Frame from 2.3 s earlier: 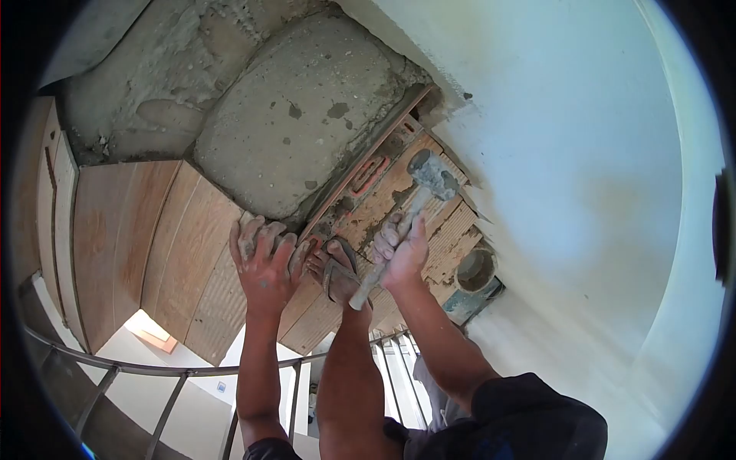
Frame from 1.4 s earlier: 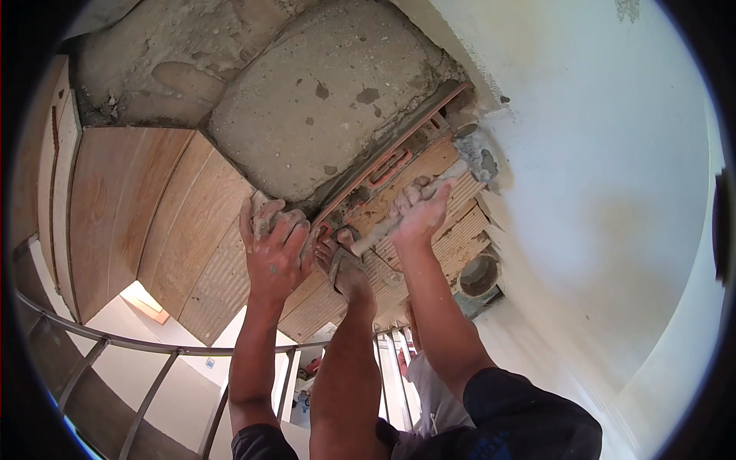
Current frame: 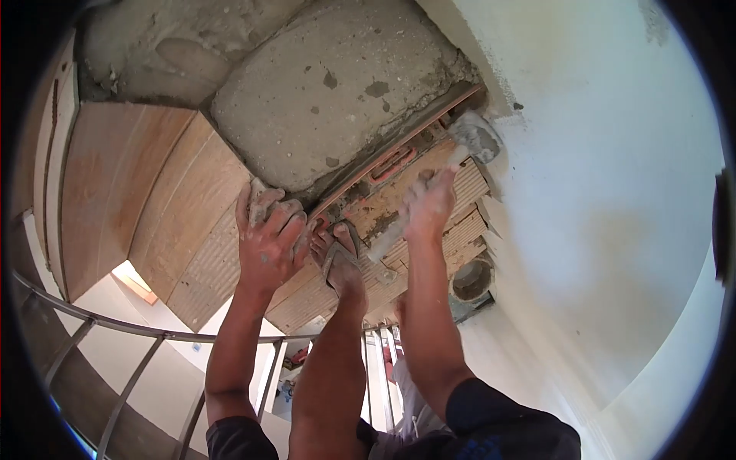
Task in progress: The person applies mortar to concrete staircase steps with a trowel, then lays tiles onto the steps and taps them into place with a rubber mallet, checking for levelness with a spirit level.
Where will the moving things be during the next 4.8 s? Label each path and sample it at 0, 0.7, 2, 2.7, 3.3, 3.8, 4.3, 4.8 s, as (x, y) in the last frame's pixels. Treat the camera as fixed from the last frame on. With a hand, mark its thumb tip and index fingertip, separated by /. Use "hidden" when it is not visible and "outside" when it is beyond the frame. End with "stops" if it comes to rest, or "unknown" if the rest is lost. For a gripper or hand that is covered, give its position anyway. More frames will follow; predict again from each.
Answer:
rubber mallet: (459, 156) (443, 228) (456, 195) (454, 186) (457, 187) (439, 237) (426, 245) (469, 244)
left hand: (305, 230)/(299, 222) (306, 232)/(292, 209) (301, 229)/(297, 211) (310, 279)/(291, 266) (381, 266)/(379, 233) (379, 279)/(374, 247) (378, 282)/(371, 249) (379, 283)/(368, 254)
right hand: (456, 168)/(423, 177) (433, 232)/(424, 248) (442, 206)/(439, 214) (447, 212)/(462, 203) (452, 223)/(457, 227) (437, 256)/(439, 257) (428, 263)/(429, 264) (466, 256)/(453, 261)

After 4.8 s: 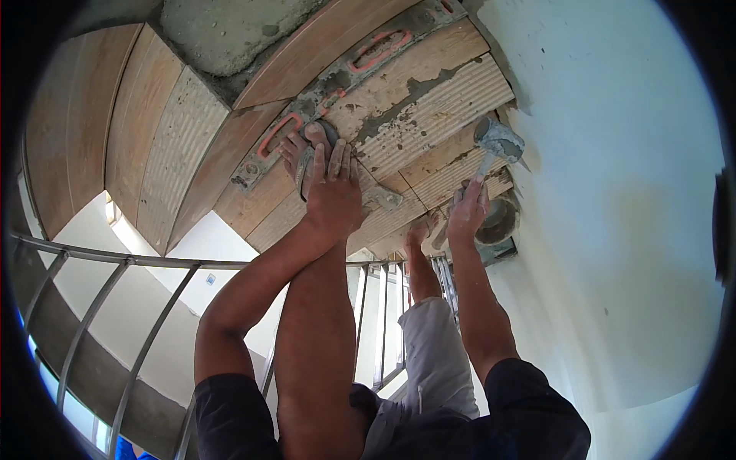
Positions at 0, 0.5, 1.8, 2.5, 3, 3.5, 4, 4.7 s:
rubber mallet: (486, 163) (481, 154) (503, 190) (476, 186) (459, 198) (445, 197) (455, 189) (446, 173)
right hand: (480, 178)/(464, 183) (475, 170)/(461, 176) (491, 206)/(487, 214) (467, 210)/(466, 219) (453, 224)/(454, 232) (429, 204)/(425, 214) (435, 197)/(433, 206) (431, 209)/(437, 209)

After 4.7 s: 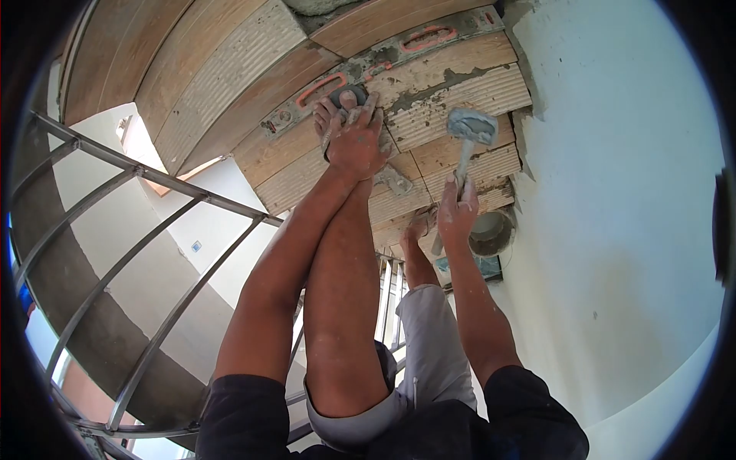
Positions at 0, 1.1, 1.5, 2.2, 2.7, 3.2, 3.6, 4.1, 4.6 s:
rubber mallet: (467, 148) (492, 159) (490, 156) (486, 157) (487, 165) (475, 171) (474, 190) (486, 182) (259, 91)
left hand: (385, 151)/(378, 115) (389, 151)/(383, 120) (390, 148)/(383, 117) (386, 155)/(382, 136) (391, 155)/(388, 130) (384, 166)/(384, 133) (370, 159)/(364, 130) outside (659, 345)/(647, 178)
right hand: (449, 177)/(454, 181) (486, 169)/(475, 172) (481, 168)/(471, 166) (477, 170)/(466, 174) (479, 180)/(468, 185) (467, 188)/(457, 198) (466, 213)/(459, 222) (472, 258)/(482, 246) (256, 139)/(282, 113)

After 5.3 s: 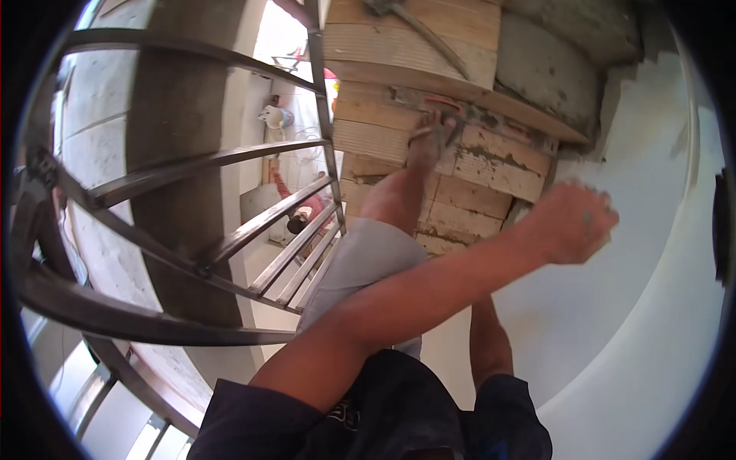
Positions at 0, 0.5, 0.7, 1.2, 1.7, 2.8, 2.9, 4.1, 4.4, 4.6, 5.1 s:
metal L-shaped try square: (413, 185) (413, 185) (413, 185) (413, 185) (412, 193) (205, 399) (197, 397) (129, 350) (128, 357) stops
left hand: (599, 245)/(602, 218) (495, 183)/(478, 149) (434, 192)/(422, 181) (390, 182)/(394, 171) (401, 202)/(395, 194) (233, 415)/(217, 400) (228, 411)/(211, 397) (163, 349)/(155, 347) (153, 353)/(145, 343) (152, 347)/(142, 346) (250, 409)/(222, 398)
right hand: (469, 237)/(464, 240) (468, 335)/(465, 333) (442, 329)/(437, 331) (415, 321)/(412, 322) (437, 301)/(431, 302) (455, 242)/(456, 246) (437, 245)/(438, 244) (451, 284)/(451, 286) (449, 284)/(449, 286) (462, 285)/(462, 287) (578, 305)/(571, 300)

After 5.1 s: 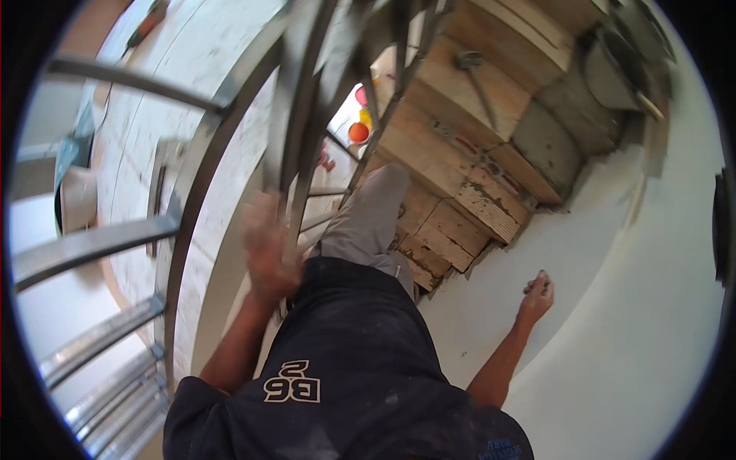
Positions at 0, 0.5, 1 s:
left hand: (304, 240)/(291, 211) (420, 144)/(416, 135) (476, 122)/(469, 103)
right hand: (543, 273)/(537, 273) (571, 267)/(562, 283) (562, 291)/(561, 290)

